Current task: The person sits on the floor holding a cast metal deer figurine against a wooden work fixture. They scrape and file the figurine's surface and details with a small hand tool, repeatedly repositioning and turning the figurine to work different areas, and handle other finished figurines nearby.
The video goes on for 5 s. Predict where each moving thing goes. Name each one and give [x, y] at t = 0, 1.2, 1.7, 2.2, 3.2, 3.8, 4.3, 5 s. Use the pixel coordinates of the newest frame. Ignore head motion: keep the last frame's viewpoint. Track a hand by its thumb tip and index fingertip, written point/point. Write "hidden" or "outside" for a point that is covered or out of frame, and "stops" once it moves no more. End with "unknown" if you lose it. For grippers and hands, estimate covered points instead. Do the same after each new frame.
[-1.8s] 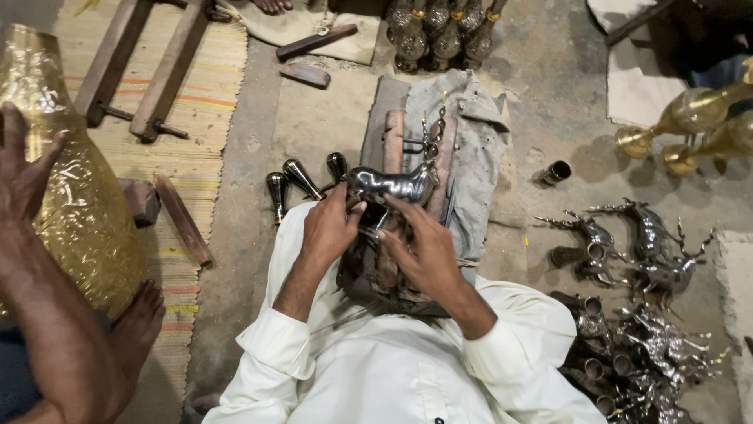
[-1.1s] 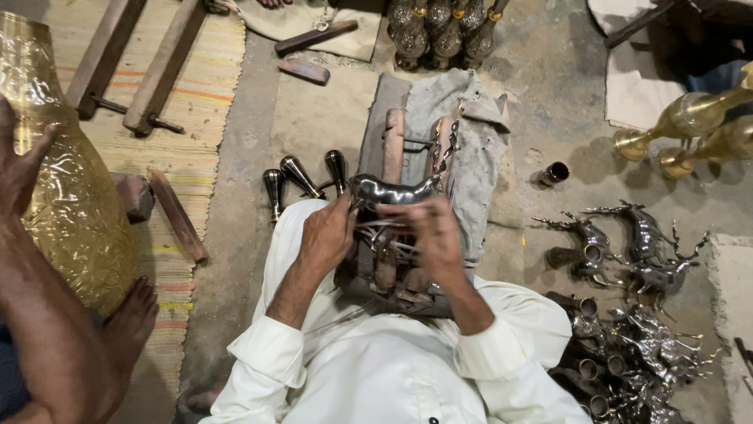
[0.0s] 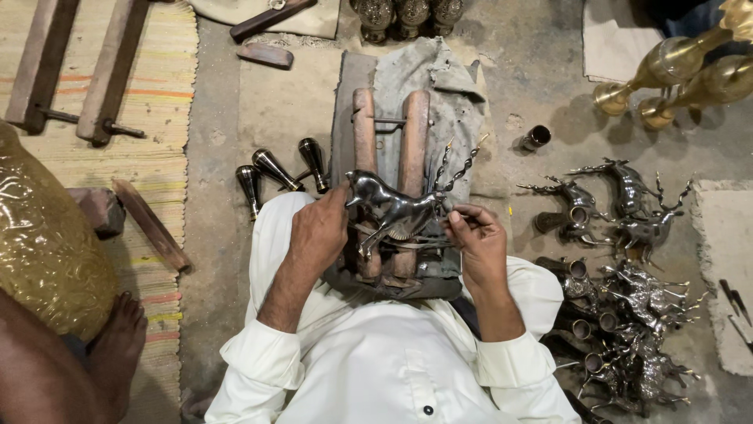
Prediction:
small wooden-handled scraping tool: [475, 217] [474, 206] [475, 203] [475, 206] [473, 205] [472, 199] [479, 209] [471, 182]
left hand: [340, 211]/[342, 185] [336, 211]/[337, 185] [336, 210]/[335, 186] [335, 210]/[335, 184] [340, 212]/[341, 186] [340, 210]/[338, 184] [345, 209]/[340, 182] [379, 233]/[392, 191]
right hand: [454, 215]/[456, 209] [442, 200]/[443, 195] [447, 206]/[443, 199] [445, 207]/[445, 201] [442, 199]/[445, 196] [442, 203]/[445, 201] [458, 195]/[454, 204] [446, 188]/[443, 184]

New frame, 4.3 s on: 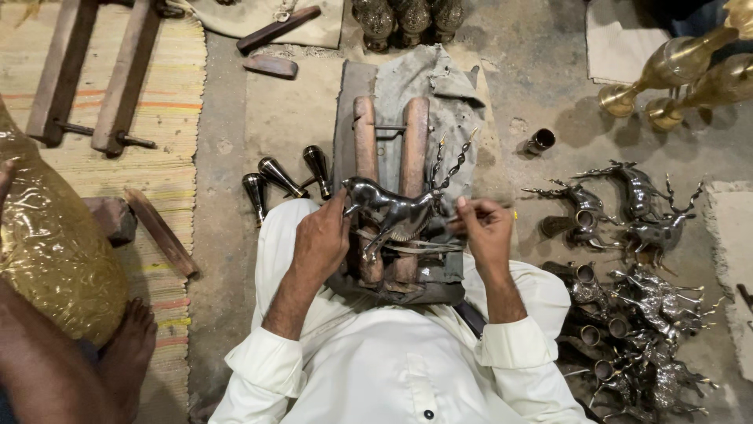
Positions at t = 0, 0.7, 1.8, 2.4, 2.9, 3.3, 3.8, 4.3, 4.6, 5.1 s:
small wooden-handled scraping tool: [482, 213] [474, 187] [473, 177] [471, 179] [472, 189] [473, 194] [473, 201] [473, 209] [472, 215] [469, 224]
left hand: [349, 214]/[343, 188] [382, 238]/[394, 197] [399, 238]/[396, 194] stops
right hand: [461, 200]/[458, 208] [449, 193]/[446, 189] [446, 178]/[445, 173] [443, 183]/[442, 178] [446, 193]/[445, 188] [446, 195]/[445, 190] [446, 200]/[446, 195] [446, 205]/[446, 199] [446, 209]/[447, 204] [444, 216]/[447, 210]

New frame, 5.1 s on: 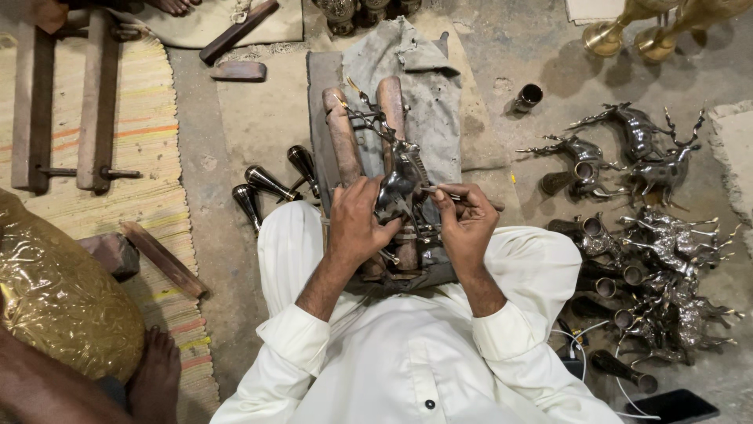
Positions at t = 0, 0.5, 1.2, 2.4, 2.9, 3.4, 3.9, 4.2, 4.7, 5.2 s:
small wooden-handled scraping tool: [466, 198] [465, 202] [465, 203] [465, 202] [465, 210] [466, 207] [467, 208] [467, 208] [466, 205] [470, 160]
right hand: [439, 193]/[441, 187] [439, 196]/[442, 190] [436, 199]/[438, 193] [435, 200]/[436, 193] [438, 206]/[441, 201] [439, 201]/[439, 197] [439, 202]/[440, 200] [438, 205]/[438, 202] [439, 209]/[437, 208] [437, 162]/[437, 155]

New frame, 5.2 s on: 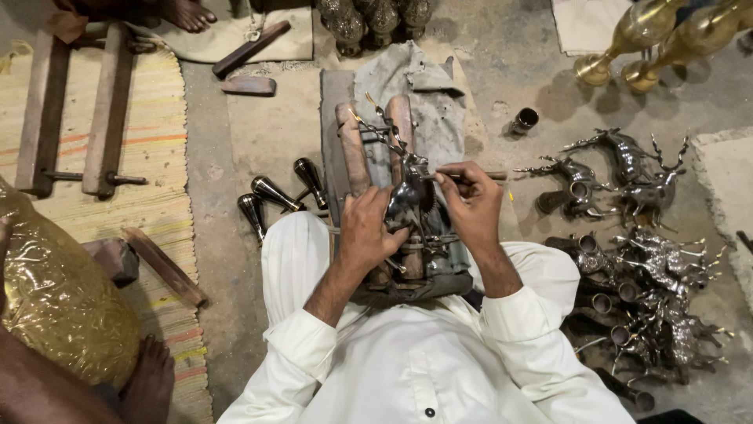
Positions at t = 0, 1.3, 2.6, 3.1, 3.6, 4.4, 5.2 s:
small wooden-handled scraping tool: [472, 175] [472, 177] [472, 208] [471, 210] [469, 213] [466, 216] [466, 238]
right hand: [440, 177]/[440, 171] [443, 184]/[439, 178] [443, 205]/[441, 199] [441, 208]/[440, 200] [440, 211]/[441, 204] [438, 217]/[435, 210] [421, 257]/[439, 236]

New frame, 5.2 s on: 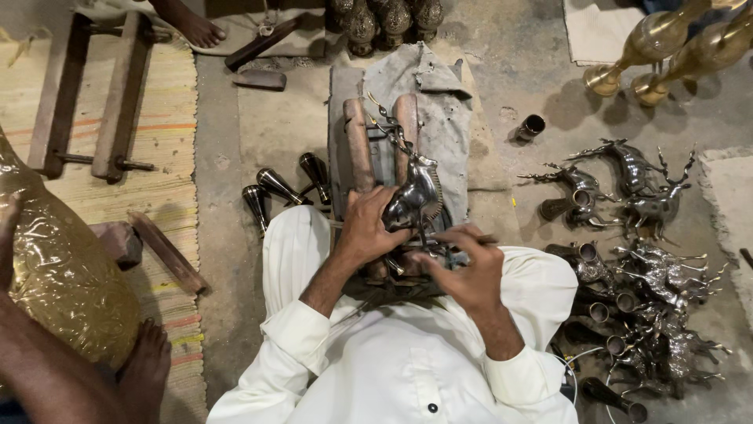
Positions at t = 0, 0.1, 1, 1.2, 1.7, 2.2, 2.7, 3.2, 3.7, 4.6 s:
dark metal deer figurine with spiral horns: [412, 200] [413, 200] [401, 181] stops
small wooden-handled scraping tool: [466, 239] [460, 239] [470, 169] [470, 171] [480, 203] [473, 193] [472, 193] [471, 189] [463, 180] [468, 189]
left hand: [408, 231]/[403, 191] [409, 231]/[403, 191] [406, 218]/[394, 202] [373, 186]/[357, 157] [354, 193]/[349, 184] [355, 192]/[351, 180] [350, 194]/[352, 182] [354, 192]/[353, 180] [351, 192]/[350, 180] [344, 194]/[349, 186]
right hand: [420, 256]/[440, 236] [421, 253]/[433, 238] [448, 182]/[448, 169] [447, 183]/[446, 171] [449, 200]/[452, 190] [440, 187]/[446, 174] [439, 186]/[441, 181] [438, 191]/[436, 187] [438, 192]/[436, 188] [446, 204]/[439, 201]

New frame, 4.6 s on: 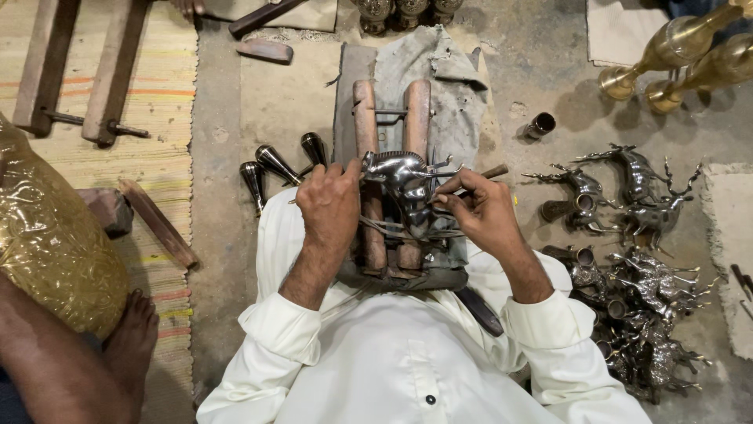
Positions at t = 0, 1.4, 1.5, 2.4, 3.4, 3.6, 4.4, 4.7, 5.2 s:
dark metal deer figurine with spiral horns: [405, 177] [407, 177] [407, 175] [407, 174] [408, 173] [409, 174] [401, 167] [397, 195] [397, 195]
small wooden-handled scraping tool: [473, 184] [477, 181] [478, 177] [473, 171] [469, 181] [467, 178] [497, 205] [489, 205] [480, 191]
left hand: [346, 179]/[352, 171] [345, 176]/[352, 166] [344, 177]/[352, 167] [349, 180]/[354, 169] [348, 178]/[354, 168] [353, 174]/[355, 169] [346, 184]/[347, 173] [334, 232]/[337, 197] [349, 223]/[349, 209]
right hand: [449, 197]/[442, 193] [454, 199]/[447, 194] [447, 187]/[443, 181] [441, 179]/[439, 174] [444, 200]/[441, 191] [450, 202]/[442, 195] [477, 199]/[479, 193] [461, 201]/[463, 195] [448, 191]/[448, 187]

